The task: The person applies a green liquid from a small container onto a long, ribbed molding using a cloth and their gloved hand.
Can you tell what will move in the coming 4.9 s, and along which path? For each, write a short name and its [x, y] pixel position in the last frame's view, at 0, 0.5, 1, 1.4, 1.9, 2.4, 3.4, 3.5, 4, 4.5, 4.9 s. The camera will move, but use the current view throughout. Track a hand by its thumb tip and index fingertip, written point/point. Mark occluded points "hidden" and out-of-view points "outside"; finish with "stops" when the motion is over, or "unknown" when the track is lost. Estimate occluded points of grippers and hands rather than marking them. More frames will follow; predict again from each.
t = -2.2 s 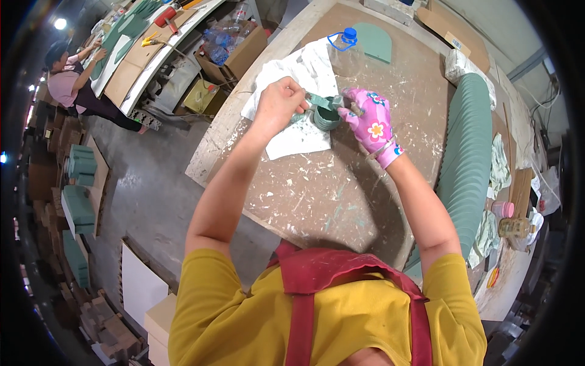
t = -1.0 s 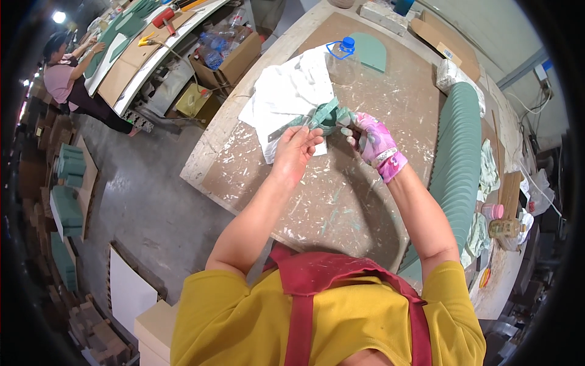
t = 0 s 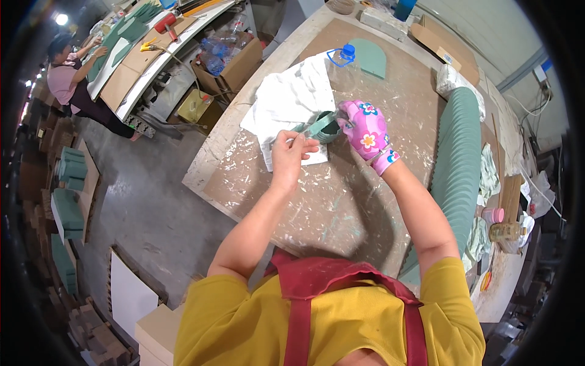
small green-stained cloth wad: [340, 115] [347, 120] [342, 131] [380, 192] [448, 245] [454, 243] [466, 237] [467, 248] [465, 241] stops
flat metal stirring strip with green paint: [305, 134] [304, 129] [300, 132] [308, 122] [309, 139] stops
left hand: [303, 133]/[302, 136] [297, 132]/[296, 134] [298, 131]/[296, 134] [305, 119]/[300, 116] [404, 259]/[406, 225] [404, 263]/[405, 229] [406, 261]/[403, 227] [406, 260]/[404, 226] [402, 261]/[404, 228] [406, 261]/[406, 225] [410, 257]/[406, 225]
right hand: [341, 120]/[340, 108] [356, 117]/[349, 117] [354, 130]/[343, 129] [398, 194]/[389, 185] [449, 255]/[455, 242] [452, 250]/[457, 237] [464, 243]/[466, 234] [469, 248]/[472, 239] [438, 233]/[441, 226] [462, 242]/[463, 236] [447, 222]/[449, 214]

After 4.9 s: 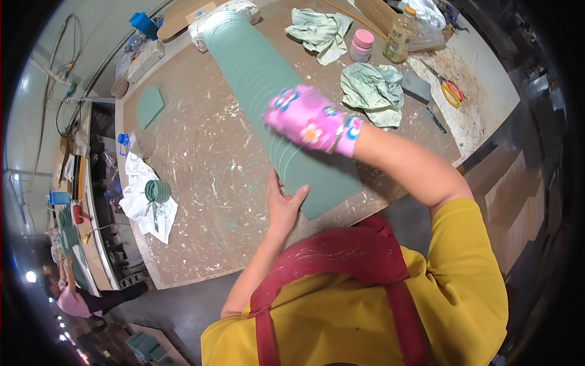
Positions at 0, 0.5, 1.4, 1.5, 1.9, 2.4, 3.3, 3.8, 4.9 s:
small green-stained cloth wad: [324, 119] [343, 115] [328, 110] [326, 109] [318, 107] [301, 102] [273, 96] hidden [290, 75]
left hand: [307, 188]/[279, 167] [296, 195]/[274, 175] [314, 190]/[284, 168] [315, 188]/[282, 166] [318, 186]/[280, 164] stops
right hand: [284, 132]/[281, 124] [348, 118]/[343, 107] [279, 166]/[273, 163] [280, 146]/[272, 142] [319, 110]/[317, 99] [271, 124]/[262, 120] [285, 103]/[277, 96] [265, 143]/[258, 142] [291, 81]/[289, 70]

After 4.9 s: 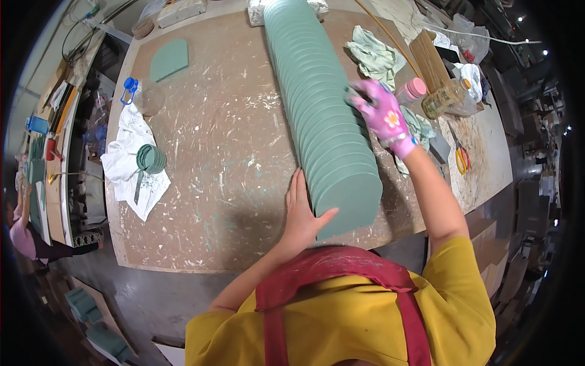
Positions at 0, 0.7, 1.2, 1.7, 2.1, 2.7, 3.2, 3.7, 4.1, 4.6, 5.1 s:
small green-stained cloth wad: [350, 95] [333, 85] hidden hidden hidden hidden [307, 77] [309, 68] [311, 61] [335, 65] [342, 62]
left hand: [334, 211]/[298, 172] [334, 212]/[298, 172] [332, 214]/[300, 173] [333, 213]/[299, 172] [332, 213]/[298, 172] [333, 214]/[299, 173] [334, 214]/[298, 172] [333, 216]/[299, 172] [278, 142]/[266, 122] [288, 116]/[285, 102] [252, 134]/[250, 124]
right hand: [350, 101]/[350, 89] [336, 93]/[332, 82] [294, 115]/[289, 111] [311, 115]/[301, 106] [310, 82]/[306, 76] [293, 94]/[285, 92] [317, 86]/[311, 76] [309, 93]/[302, 85] [325, 70]/[319, 54] [342, 74]/[330, 58] [348, 62]/[339, 56]

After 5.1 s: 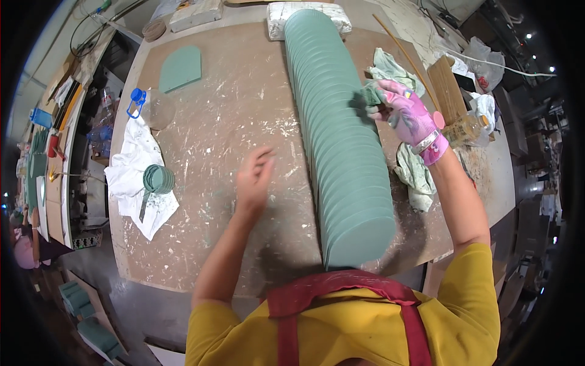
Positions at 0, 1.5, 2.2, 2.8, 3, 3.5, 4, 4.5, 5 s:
small green-stained cloth wad: [372, 94] [154, 165] [170, 160] [172, 171] [168, 178] [382, 119] [367, 105] [354, 95] [384, 124]
flat metal stirring strip with green paint: [145, 200] [134, 179] [150, 190] [146, 194] [148, 186] [148, 197] stops
left hand: [270, 161]/[269, 149] [130, 176]/[134, 182] [151, 188]/[153, 190] [152, 192]/[154, 196] [148, 187]/[152, 193] [193, 184]/[180, 167] [263, 134]/[257, 118] [264, 133]/[260, 118] [258, 125]/[255, 110]
right hand: [379, 96]/[368, 87] [158, 172]/[150, 160] [173, 154]/[173, 158] [175, 165]/[171, 171] [173, 175]/[167, 180] [386, 122]/[374, 113] [314, 136]/[307, 127] [354, 101]/[358, 93] [383, 126]/[388, 118]

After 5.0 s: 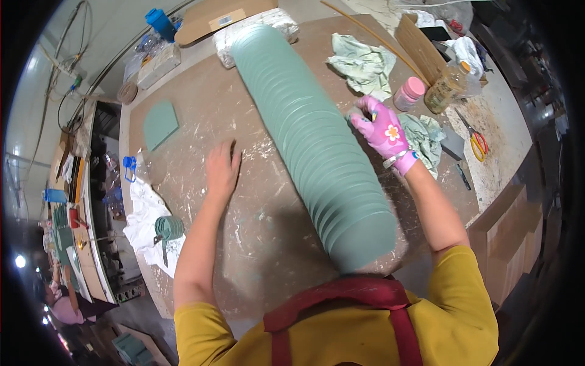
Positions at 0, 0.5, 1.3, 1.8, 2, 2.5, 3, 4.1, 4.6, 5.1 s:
small green-stained cloth wad: [353, 113] hidden hidden hidden hidden hidden hidden [336, 76] [330, 73] [324, 71]
left hand: [239, 154]/[232, 142] [243, 150]/[234, 137] [243, 149]/[236, 139] [244, 149]/[237, 137] [242, 150]/[235, 138] [241, 141]/[231, 127] [242, 140]/[233, 127] [279, 153]/[272, 132] [232, 137]/[221, 124] [234, 137]/[223, 125]
right hand: [351, 116]/[357, 105] [271, 146]/[269, 142] [271, 105]/[269, 100] [265, 125]/[263, 120] [263, 110]/[262, 106] [266, 111]/[257, 105] [266, 109]/[257, 108] [345, 77]/[337, 70] [260, 109]/[251, 108] [320, 68]/[321, 57]

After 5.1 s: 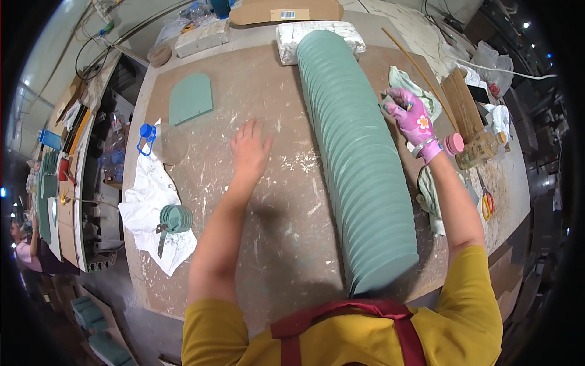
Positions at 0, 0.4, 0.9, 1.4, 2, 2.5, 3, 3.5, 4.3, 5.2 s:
small green-stained cloth wad: [387, 103] hidden hidden hidden hidden [367, 68] hidden hidden [364, 71] [371, 69]
left hand: [270, 138]/[261, 123] [267, 141]/[259, 124] [266, 139]/[257, 124] [266, 140]/[259, 125] [261, 129]/[254, 114] [265, 127]/[256, 112] [263, 127]/[253, 111] [261, 128]/[251, 113] [256, 128]/[249, 113] unknown
right hand: [385, 100]/[386, 89] [330, 92]/[327, 87] [312, 110]/[306, 106] [329, 104]/[326, 99] [338, 85]/[337, 77] [364, 67]/[368, 60] [342, 60]/[348, 59] [300, 89]/[299, 89] [362, 66]/[362, 63] [369, 67]/[370, 61]

